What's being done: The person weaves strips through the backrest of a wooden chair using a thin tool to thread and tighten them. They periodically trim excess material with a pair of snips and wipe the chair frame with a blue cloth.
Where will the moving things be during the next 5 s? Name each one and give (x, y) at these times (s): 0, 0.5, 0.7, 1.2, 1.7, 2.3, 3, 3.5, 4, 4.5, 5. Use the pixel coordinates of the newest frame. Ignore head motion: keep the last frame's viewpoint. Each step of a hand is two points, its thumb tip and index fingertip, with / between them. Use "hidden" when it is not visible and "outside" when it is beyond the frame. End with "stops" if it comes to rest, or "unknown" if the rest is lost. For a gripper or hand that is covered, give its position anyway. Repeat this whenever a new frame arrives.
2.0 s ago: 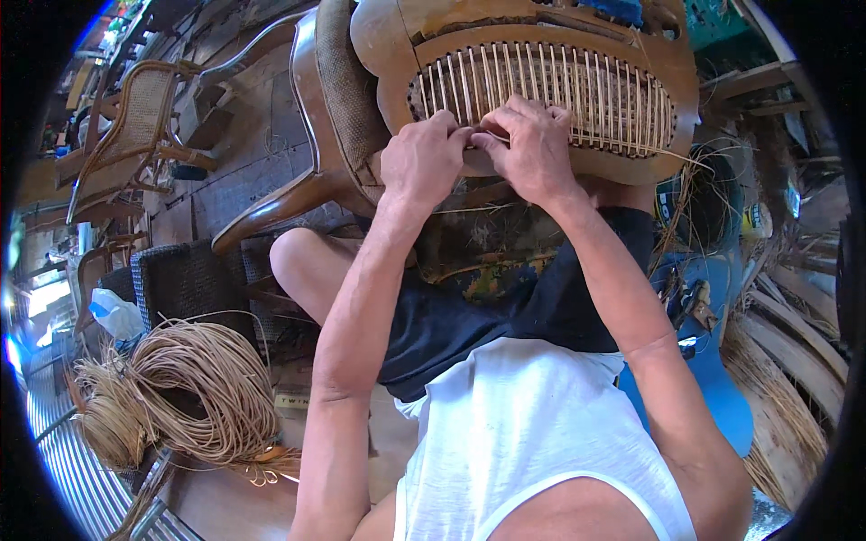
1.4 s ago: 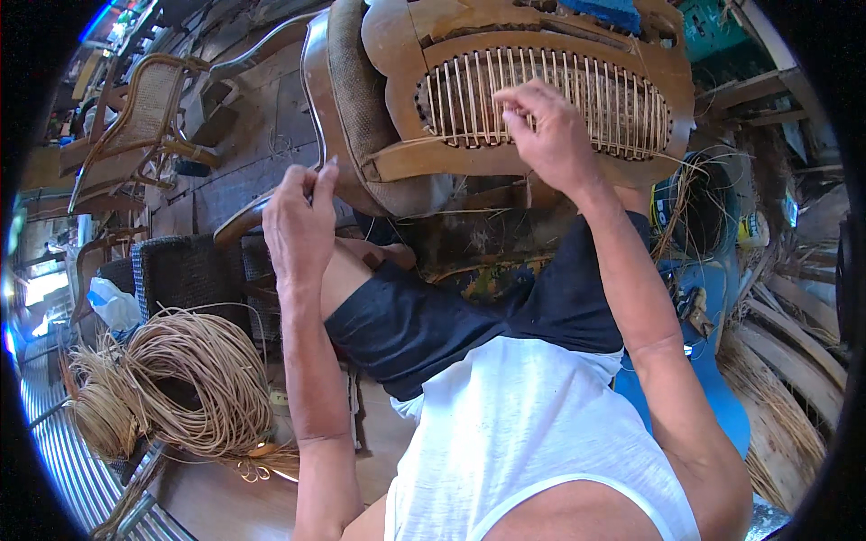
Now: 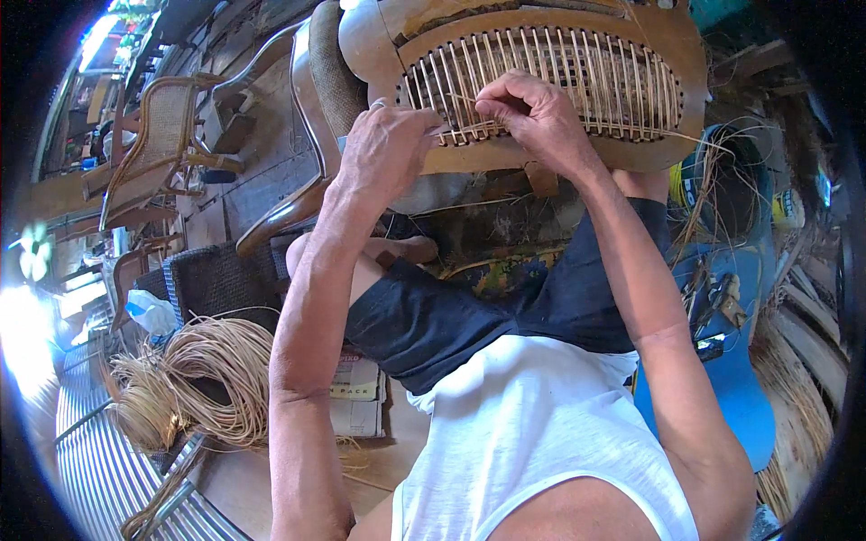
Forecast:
thin metal weaving tool: (437, 130) (439, 130) (440, 128) (441, 130) (443, 132) (452, 129) (452, 129) (452, 129) (447, 133) (384, 167) (422, 130)
long rattan strip: (595, 126) (593, 126) (594, 126) (596, 127) (590, 125) (588, 127) (590, 128) (589, 127) (585, 126) (556, 127) (586, 125)
right hand: (481, 109)/(480, 103) (483, 109)/(482, 103) (484, 111)/(482, 105) (485, 112)/(483, 105) (476, 122)/(487, 121) (479, 118)/(491, 119) (473, 126)/(486, 124) (471, 127)/(479, 123) (477, 136)/(472, 125) (433, 139)/(427, 127) (478, 104)/(477, 102)

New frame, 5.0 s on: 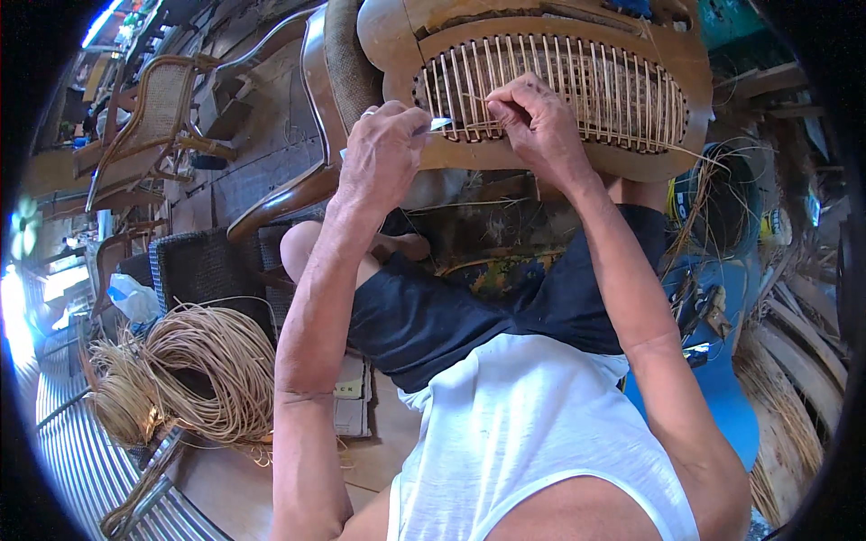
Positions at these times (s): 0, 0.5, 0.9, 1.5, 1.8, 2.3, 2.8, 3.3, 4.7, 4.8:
thin metal weaving tool: (434, 124) (434, 126) (433, 125) (440, 121) (443, 120) (444, 121) (447, 124) (436, 130) (418, 112) (418, 116)
left hand: (427, 136)/(423, 120) (419, 134)/(420, 125) (419, 131)/(425, 117) (424, 128)/(429, 115) (423, 125)/(427, 118) (444, 125)/(426, 125) (449, 126)/(432, 128) (432, 138)/(411, 143) (415, 118)/(408, 104) (419, 121)/(412, 105)
right hand: (494, 104)/(492, 103) (492, 109)/(492, 105) (493, 109)/(493, 108) (493, 109)/(494, 107) (492, 110)/(494, 109) (483, 115)/(494, 114) (473, 123)/(486, 122) (474, 133)/(478, 126) (461, 119)/(458, 114) (470, 119)/(467, 115)

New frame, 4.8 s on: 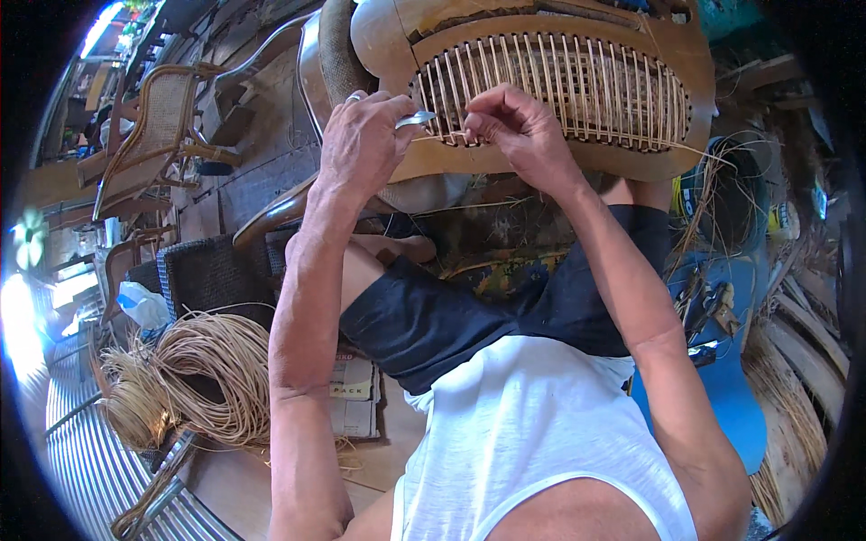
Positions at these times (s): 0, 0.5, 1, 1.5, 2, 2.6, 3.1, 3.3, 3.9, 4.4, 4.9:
thin metal weaving tool: (415, 120) (434, 116) (434, 129) (436, 132) (435, 129) (350, 169) (416, 131) (430, 142) (262, 172) (494, 125) (501, 123)
long rattan strip: (595, 133) (589, 133) (584, 133) (583, 133) (579, 130) (568, 134) (575, 132) (571, 132) (582, 130) (624, 137) (613, 137)
left hand: (416, 125)/(409, 110) (421, 122)/(417, 115) (434, 133)/(417, 130) (435, 139)/(421, 141) (432, 133)/(419, 131) (370, 164)/(341, 173) (433, 139)/(416, 150) (440, 143)/(425, 147) (284, 172)/(273, 186) (493, 135)/(491, 121) (491, 136)/(496, 119)
right hand: (467, 122)/(464, 118) (469, 120)/(467, 117) (460, 123)/(471, 123) (469, 125)/(478, 129) (453, 133)/(463, 129) (467, 133)/(462, 118) (462, 152)/(456, 123) (464, 153)/(460, 132) (593, 212)/(596, 179) (540, 144)/(539, 117) (537, 145)/(524, 130)

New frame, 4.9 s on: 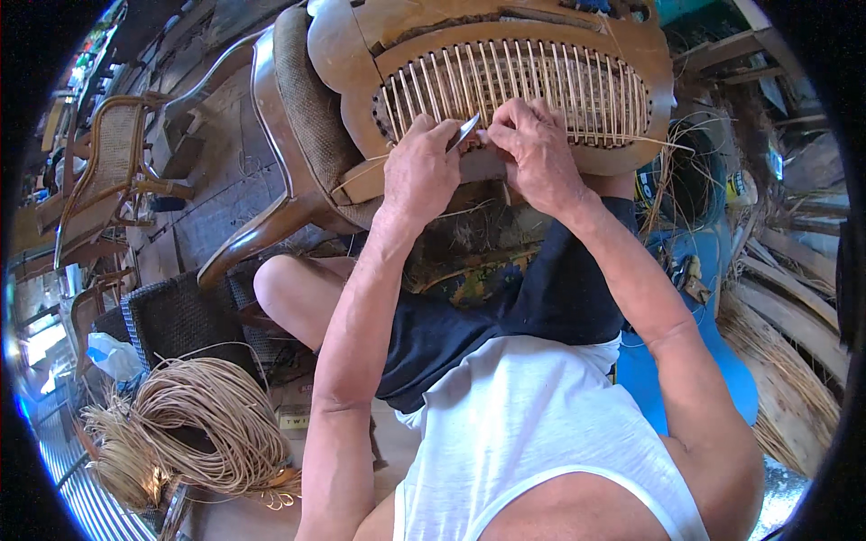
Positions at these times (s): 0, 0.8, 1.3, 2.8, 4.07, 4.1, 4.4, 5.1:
thin metal weaving tool: (464, 131) (373, 154) (352, 175) (410, 238) (408, 246) stops
long rattan strip: (575, 135) (524, 136) (565, 135) (628, 130) (669, 139) (665, 139) (643, 133) (643, 133)
left hand: (456, 145)/(459, 128) (389, 155)/(371, 160) (373, 163)/(358, 181) (431, 249)/(419, 240) (423, 259)/(413, 250) stops
right hand: (501, 149)/(488, 136) (435, 161)/(435, 140) (421, 161)/(420, 145) (676, 170)/(671, 174) (780, 208)/(786, 220) (766, 217)/(772, 226) (664, 305)/(672, 304) (626, 293)/(644, 285)

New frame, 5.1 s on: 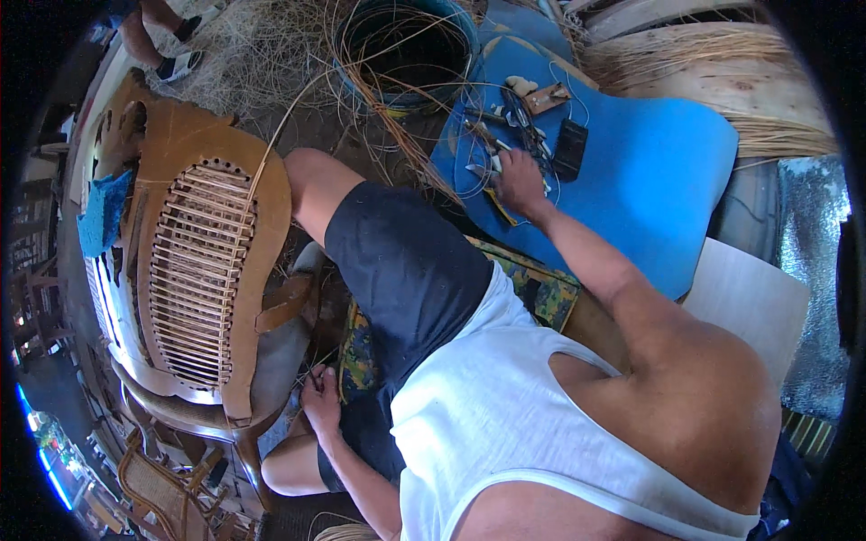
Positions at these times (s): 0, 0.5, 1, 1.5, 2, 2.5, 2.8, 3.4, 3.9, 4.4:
thin metal weaving tool: (318, 377) (295, 291) (282, 93) (290, 132) (294, 110) (285, 109) (283, 107) (286, 106) (286, 105) (259, 105)
long rattan strip: (275, 139) (275, 139) (289, 117) (302, 121) (300, 128) (287, 136) (290, 135) (293, 137) (295, 132) (303, 121)
yellow and green handled snips: (501, 202) (511, 196) (538, 201) (559, 216) (561, 146) (345, 281) (303, 262) (302, 256) (310, 240) (348, 248)
left hand: (329, 371)/(323, 368) (323, 297)/(320, 283) (298, 124)/(283, 102) (286, 165)/(277, 148) (290, 148)/(287, 131) (289, 154)/(284, 135) (294, 152)/(288, 134) (297, 150)/(291, 131) (296, 149)/(290, 130) (285, 141)/(278, 129)
right hand: (498, 180)/(503, 156) (509, 196)/(500, 167) (526, 196)/(523, 180) (528, 210)/(540, 197) (563, 122)/(571, 114) (349, 262)/(345, 245) (294, 244)/(307, 223) (288, 241)/(304, 224) (291, 234)/(307, 218) (331, 244)/(335, 210)

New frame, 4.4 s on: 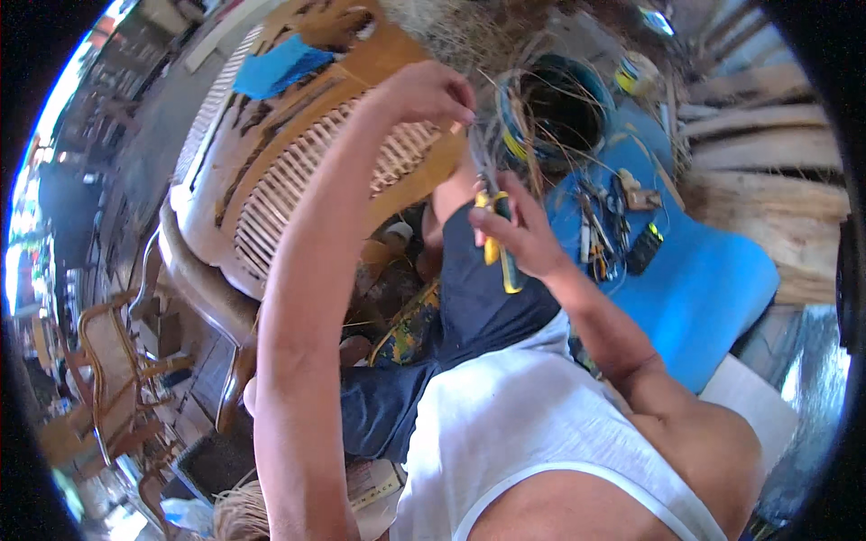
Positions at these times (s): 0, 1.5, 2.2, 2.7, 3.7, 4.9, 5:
thin metal weaving tool: (467, 81) hidden (292, 351) (354, 277) (325, 230) (346, 272) (349, 278)
long rattan strip: (494, 114) (508, 12) (389, 236) (416, 251) (484, 127) (372, 16) outside
yellow and green handled snips: (494, 216) (582, 264) (582, 264) (582, 264) (582, 264) hidden hidden
left hand: (474, 118)/(467, 107) (363, 299)/(361, 294) (314, 331)/(320, 335) (374, 279)/(365, 272) (335, 245)/(319, 223) (357, 271)/(353, 286) (359, 275)/(354, 289)
right hand: (478, 209)/(483, 190) outside (485, 134)/(487, 130) (430, 246)/(432, 243) (483, 136)/(491, 134) (186, 38)/(204, 30) outside

